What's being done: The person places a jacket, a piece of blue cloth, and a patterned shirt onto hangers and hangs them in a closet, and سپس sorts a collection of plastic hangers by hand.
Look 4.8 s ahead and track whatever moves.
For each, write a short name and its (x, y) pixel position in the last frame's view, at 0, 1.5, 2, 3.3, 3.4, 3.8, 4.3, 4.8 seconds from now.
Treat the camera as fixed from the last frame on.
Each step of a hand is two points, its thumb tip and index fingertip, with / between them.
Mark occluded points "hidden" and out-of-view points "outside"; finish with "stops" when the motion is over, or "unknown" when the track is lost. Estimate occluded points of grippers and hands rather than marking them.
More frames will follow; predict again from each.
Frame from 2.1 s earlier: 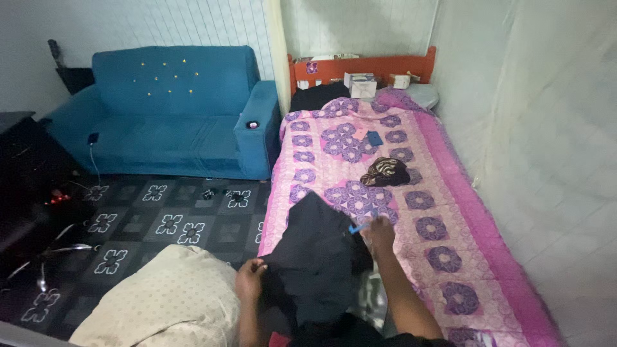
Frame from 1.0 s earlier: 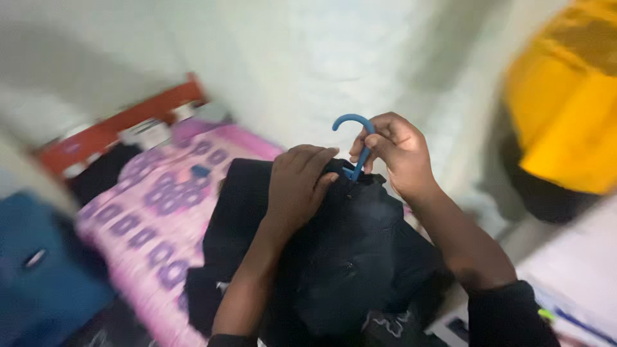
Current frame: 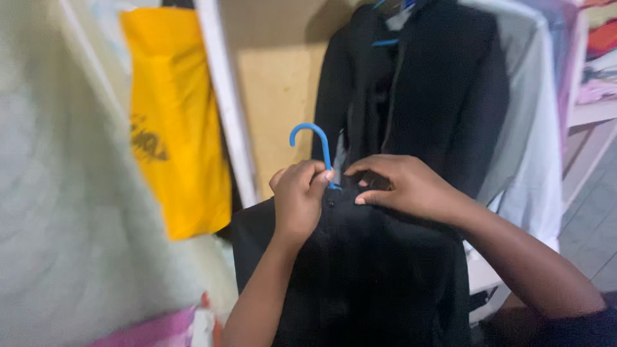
black jacket on a blue hanger: (352, 275) (425, 117) (495, 138) hidden hidden hidden hidden hidden
left hand: (332, 169)/(326, 175) outside (454, 139)/(445, 124) outside outside outside outside outside
right hand: (359, 199)/(350, 169) outside (574, 215)/(615, 185) outside outside outside outside unknown

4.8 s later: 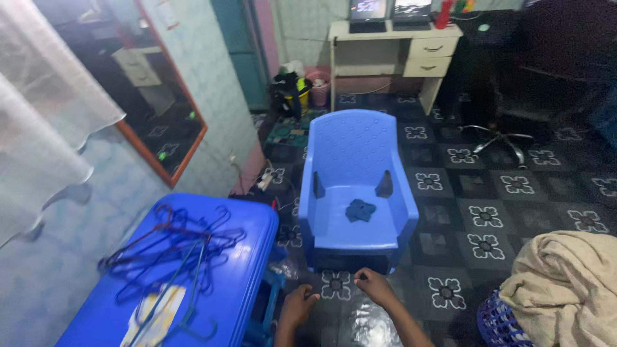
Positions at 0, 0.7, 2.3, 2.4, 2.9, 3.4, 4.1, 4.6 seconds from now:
small blue cloth: (360, 210) (360, 210) hidden hidden (338, 196) (280, 270) outside outside
teal-blue plastic hanger: (179, 299) (179, 299) (179, 299) (179, 299) (179, 299) (179, 299) (187, 297) (167, 276)
left hand: (318, 295)/(309, 286) (342, 221)/(338, 218) (383, 192)/(377, 192) (382, 193)/(377, 192) (345, 203)/(337, 200) (281, 274)/(267, 272) outside outside
right hand: (353, 280)/(355, 280) (367, 233)/(369, 233) unknown

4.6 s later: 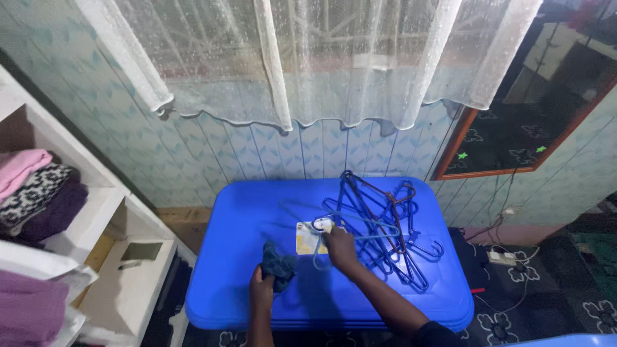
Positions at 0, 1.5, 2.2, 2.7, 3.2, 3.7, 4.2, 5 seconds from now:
small blue cloth: (278, 266) (385, 270) outside outside outside outside outside outside
teal-blue plastic hanger: (337, 227) outside outside outside outside outside outside outside
left hand: (276, 270)/(276, 262) (375, 274)/(383, 263) outside outside outside outside outside outside
right hand: (328, 241)/(328, 239) outside outside outside outside outside outside outside

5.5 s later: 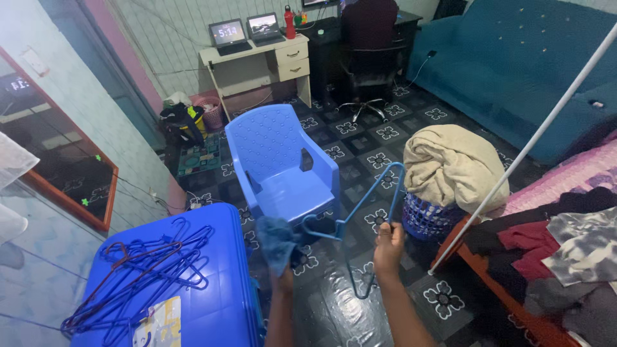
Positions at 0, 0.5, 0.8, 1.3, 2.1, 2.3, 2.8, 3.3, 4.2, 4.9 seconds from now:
small blue cloth: (278, 241) (318, 225) (311, 238) (319, 247) (321, 248) (304, 251) (322, 248) (288, 244) (251, 235) (203, 252)
teal-blue plastic hanger: (366, 229) (368, 224) (359, 231) (336, 251) (338, 248) (356, 243) (337, 249) (349, 240) (335, 236) (375, 221)
left hand: (286, 250)/(283, 241) (327, 239)/(326, 227) (319, 247)/(321, 236) (325, 252)/(321, 244) (316, 250)/(316, 246) (297, 253)/(299, 248) (310, 253)/(311, 248) (280, 247)/(283, 239) (258, 235)/(257, 227) (190, 258)/(189, 235)
right hand: (383, 224)/(382, 226) (381, 229)/(378, 234) (377, 225)/(385, 223) (339, 242)/(349, 241) (342, 240)/(348, 238) (361, 230)/(365, 229) (342, 237)/(349, 234) (356, 228)/(361, 226) (355, 225)/(353, 229) (388, 215)/(385, 217)

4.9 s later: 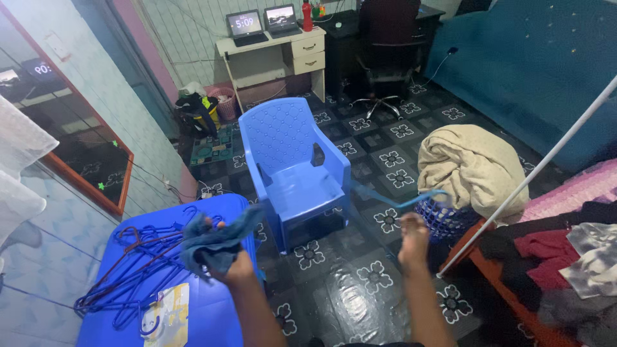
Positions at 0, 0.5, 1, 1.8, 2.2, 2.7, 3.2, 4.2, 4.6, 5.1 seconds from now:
small blue cloth: (217, 243) (306, 218) (332, 231) (338, 235) (333, 245) (304, 239) (313, 242) (311, 218) (304, 232) (319, 241)
teal-blue plastic hanger: (390, 222) (361, 222) (370, 213) (375, 201) (412, 195) (369, 191) (390, 252) (371, 250) (374, 257) (380, 255)
left hand: (203, 248)/(204, 225) (304, 215)/(313, 206) (353, 231)/(352, 221) (356, 233)/(360, 239) (356, 249)/(353, 250) (324, 232)/(321, 231) (327, 246)/(327, 239) (319, 237)/(312, 222) (316, 238)/(309, 223) (323, 250)/(320, 236)
right hand: (404, 217)/(401, 219) (386, 218)/(385, 221) (402, 219)/(395, 226) (407, 220)/(396, 229) (431, 226)/(414, 232) (385, 229)/(381, 226) (372, 242)/(377, 237) (372, 243)/(376, 238) (370, 247)/(374, 243) (365, 252)/(371, 248)

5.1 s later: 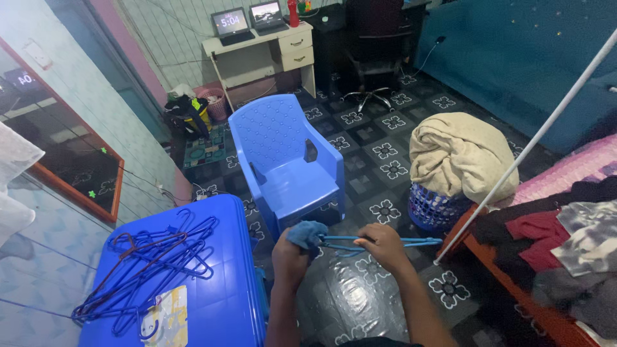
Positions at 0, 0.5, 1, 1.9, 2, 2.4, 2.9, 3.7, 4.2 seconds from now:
small blue cloth: (308, 235) (317, 238) (331, 242) (299, 242) (299, 242) (310, 242) (287, 243) (316, 242) (307, 245)
teal-blue plastic hanger: (368, 245) (355, 242) (362, 237) (364, 227) (368, 227) (363, 228) (336, 242) (356, 245) (354, 245)
left hand: (312, 244)/(308, 231) (324, 234)/(322, 226) (331, 256)/(330, 249) (287, 236)/(298, 231) (290, 238)/(301, 231) (293, 234)/(302, 228) (300, 234)/(302, 232) (321, 248)/(325, 234) (309, 256)/(318, 238)
right hand: (353, 243)/(360, 239) (355, 233)/(358, 230) (368, 230)/(370, 228) (382, 221)/(379, 224) (386, 220)/(381, 223) (381, 230)/(373, 232) (377, 227)/(398, 214) (353, 241)/(357, 238) (356, 238)/(361, 235)

